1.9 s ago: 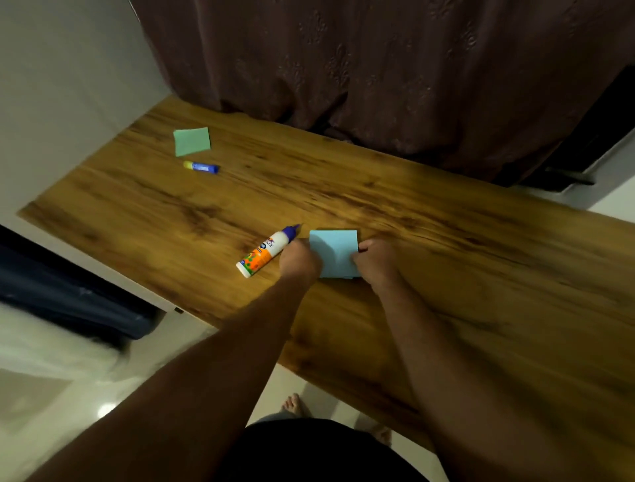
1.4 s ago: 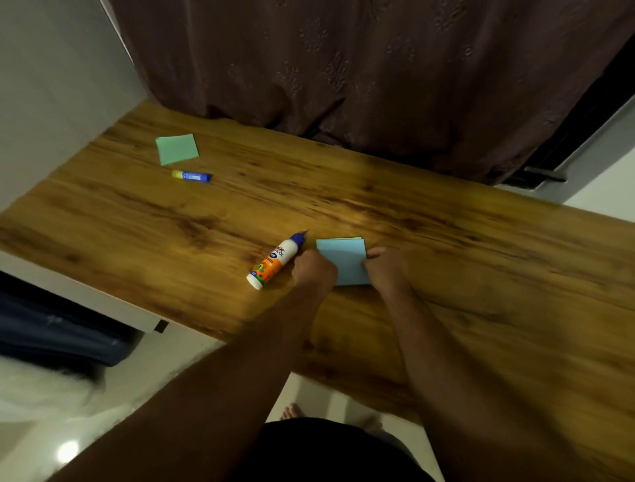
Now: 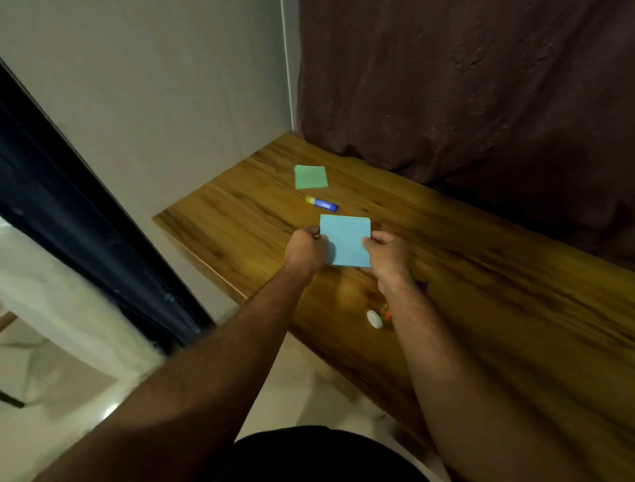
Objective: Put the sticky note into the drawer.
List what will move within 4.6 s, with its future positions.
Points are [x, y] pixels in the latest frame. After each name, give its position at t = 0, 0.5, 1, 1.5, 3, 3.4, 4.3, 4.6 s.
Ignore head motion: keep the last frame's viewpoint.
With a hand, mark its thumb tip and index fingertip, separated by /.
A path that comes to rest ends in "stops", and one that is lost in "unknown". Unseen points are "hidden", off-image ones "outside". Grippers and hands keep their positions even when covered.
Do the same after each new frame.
blue sticky note pad: [345, 241] [315, 211] [314, 177] [311, 173] [325, 264] stops
green sticky note pad: [311, 177] [311, 177] [311, 177] hidden [315, 283] stops
left hand: [320, 237]/[322, 232] [293, 209]/[299, 206] [300, 175]/[297, 179] [300, 168]/[298, 175] [308, 257]/[311, 252] [280, 265]/[287, 274] [220, 281]/[251, 299] [219, 281]/[248, 300]
right hand: [364, 239]/[367, 233] [331, 207]/[332, 204] [328, 175]/[332, 177] [319, 169]/[328, 172] [335, 269]/[336, 264] [314, 280]/[309, 279] [325, 371]/[314, 348] [323, 372]/[312, 351]

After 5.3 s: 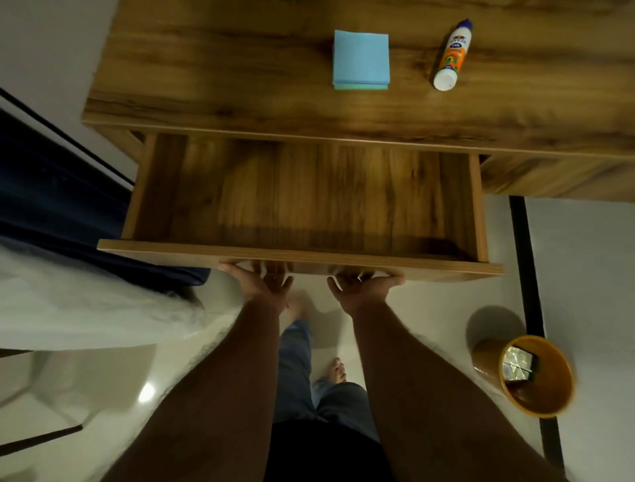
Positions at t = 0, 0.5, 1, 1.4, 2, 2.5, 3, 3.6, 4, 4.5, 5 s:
blue sticky note pad: [361, 58] [361, 58] [361, 58] [361, 58] [362, 58] [374, 110] [422, 197] [425, 254] stops
green sticky note pad: [360, 86] [360, 86] [360, 86] [360, 86] [361, 91] [374, 144] [416, 227] [417, 278] hidden hidden hidden
wooden drawer: [308, 214] [301, 225] stops
left hand: [221, 262]/[264, 251] [235, 296]/[273, 293] [377, 274]/[372, 283] [378, 131]/[380, 142] [343, 43]/[331, 52] [348, 109]/[351, 109] [401, 200]/[391, 189] [410, 253]/[402, 233] [409, 260]/[403, 247] [413, 239]/[407, 236] [427, 121]/[425, 123]
right hand: [401, 272]/[360, 261] [378, 302]/[355, 315] [349, 293]/[340, 302] [373, 155]/[372, 168] [388, 52]/[394, 53] [397, 117]/[402, 107] [447, 206]/[448, 192] [457, 212]/[460, 208] [470, 219]/[477, 206] [457, 216]/[462, 203] [443, 120]/[441, 119]

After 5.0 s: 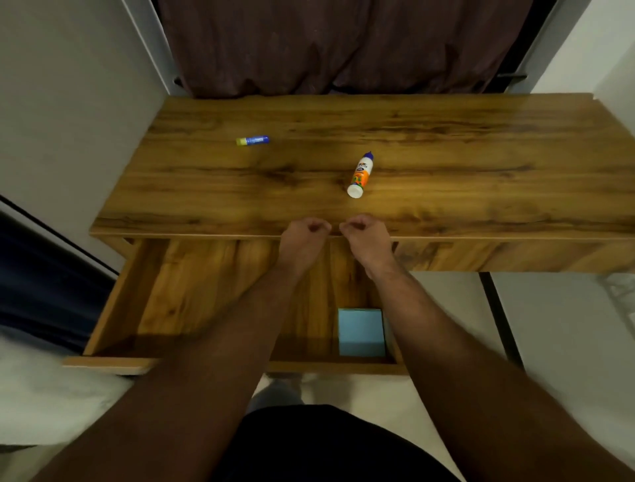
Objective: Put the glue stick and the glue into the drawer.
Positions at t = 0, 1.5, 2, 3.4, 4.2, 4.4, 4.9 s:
blue and yellow glue stick: [253, 140] [281, 147] [298, 185] [317, 273] [336, 278] [338, 278] [341, 280]
white and orange glue bottle: [360, 176] [362, 168] [360, 195] [365, 265] [367, 268] stops
left hand: [327, 224]/[330, 225] [278, 152]/[279, 147] [298, 193]/[298, 189] [320, 277]/[318, 276] [339, 282]/[335, 282] [341, 282]/[336, 282] [345, 284]/[338, 288]
right hand: [338, 223]/[342, 222] [341, 161]/[355, 154] [345, 200]/[363, 201] [359, 267]/[366, 258] [359, 269]/[363, 261] [366, 276]/[367, 271] [366, 287]/[370, 281]

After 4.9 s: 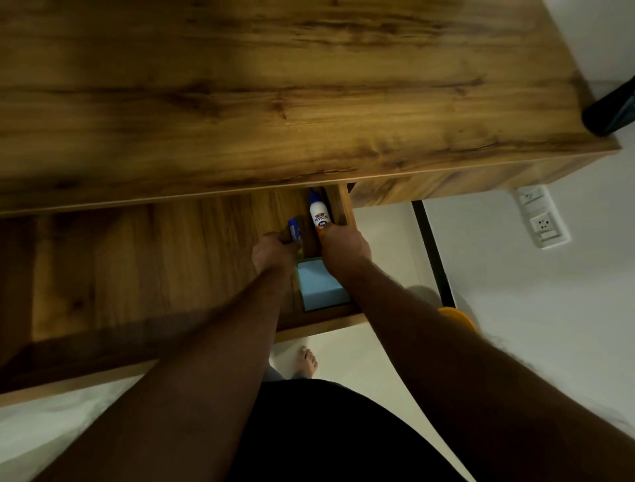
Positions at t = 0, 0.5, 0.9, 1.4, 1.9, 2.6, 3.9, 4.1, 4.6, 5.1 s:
wooden drawer: [169, 288] [169, 288] [169, 288] [169, 288] [169, 288] [182, 303] [183, 205] [181, 205] [174, 211] [174, 211]
left hand: [301, 238]/[292, 241] [293, 255]/[283, 253] [302, 270]/[288, 266] [255, 299]/[258, 308] [158, 372]/[185, 387] [124, 331]/[152, 338] [144, 174]/[161, 201] [153, 180]/[160, 199] [156, 189]/[166, 212] [331, 282]/[326, 285]
right hand: [327, 240]/[329, 231] [329, 258]/[334, 244] [324, 278]/[326, 265] [284, 299]/[287, 293] [239, 352]/[244, 359] [258, 303]/[274, 311] [226, 170]/[245, 187] [228, 172]/[247, 188] [226, 173]/[245, 200] [346, 291]/[340, 299]

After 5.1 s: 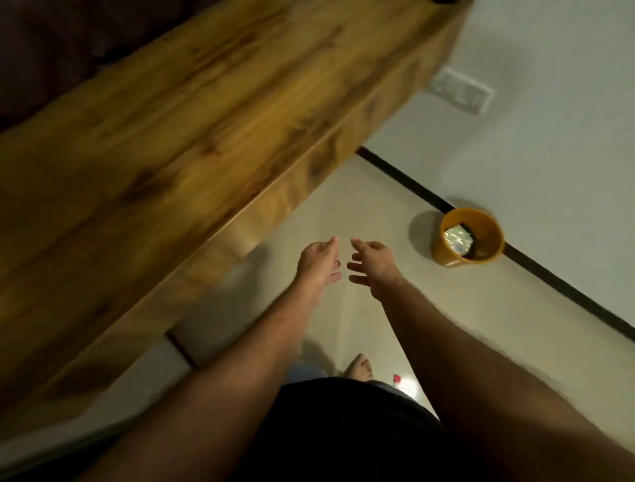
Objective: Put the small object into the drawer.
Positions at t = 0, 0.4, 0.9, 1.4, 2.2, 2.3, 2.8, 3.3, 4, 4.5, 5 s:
small red keychain: [397, 380] [397, 380] [397, 380] [397, 380] [397, 380] [397, 380] [396, 388] [413, 416] [532, 390] [259, 192] [164, 223]
small round blue container: hidden [389, 459] [389, 459] [389, 459] [389, 459] [389, 459] [388, 458] [412, 437] [557, 425] [308, 199] [210, 198]
left hand: [336, 238]/[335, 245] [500, 312]/[490, 316] [518, 410]/[504, 410] [462, 454]/[454, 449] [405, 414]/[414, 400] [402, 408]/[410, 395] [395, 393]/[398, 386] [413, 414]/[419, 414] [532, 392]/[546, 386] [257, 195]/[257, 181] [162, 218]/[157, 218]
right hand: [352, 237]/[353, 248] [524, 335]/[511, 342] outside outside [397, 455]/[404, 464] [393, 452]/[400, 461] [388, 453]/[392, 461] [411, 434]/[415, 435] [549, 429]/[563, 418] [306, 213]/[310, 197] [211, 203]/[215, 190]

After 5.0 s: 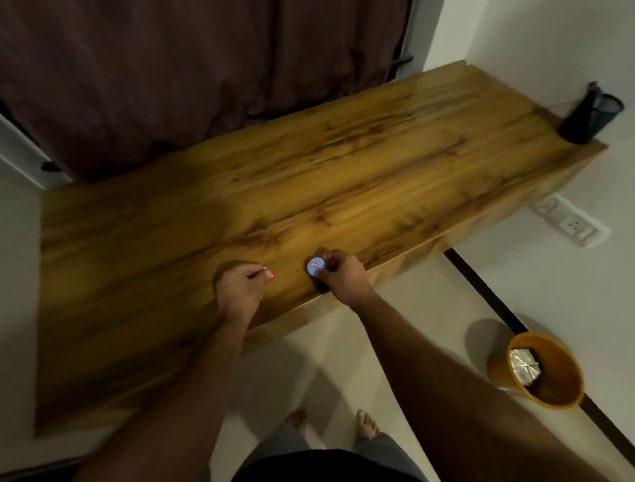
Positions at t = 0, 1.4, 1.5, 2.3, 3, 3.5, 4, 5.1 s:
wooden drawer: [298, 318] [279, 342] [280, 352] [291, 383] stops
small red keychain: [268, 274] [264, 276] [264, 276] [264, 276] [264, 278] [299, 303] [333, 376] [341, 390]
small round blue container: [316, 266] [314, 262] [314, 262] [314, 262] [311, 259] [325, 282] [362, 362] [372, 372]
left hand: [270, 272]/[264, 269] [206, 388]/[244, 356] [213, 408]/[250, 373] [372, 432]/[381, 434] [278, 286]/[257, 269] [310, 306]/[299, 293] [336, 378]/[330, 363] [244, 468]/[268, 463]
right hand: [316, 273]/[322, 260] [356, 305]/[321, 313] [364, 320]/[329, 326] [379, 433]/[383, 453] [309, 266]/[313, 251] [321, 292]/[319, 280] [362, 361]/[361, 354] [422, 354]/[406, 369]

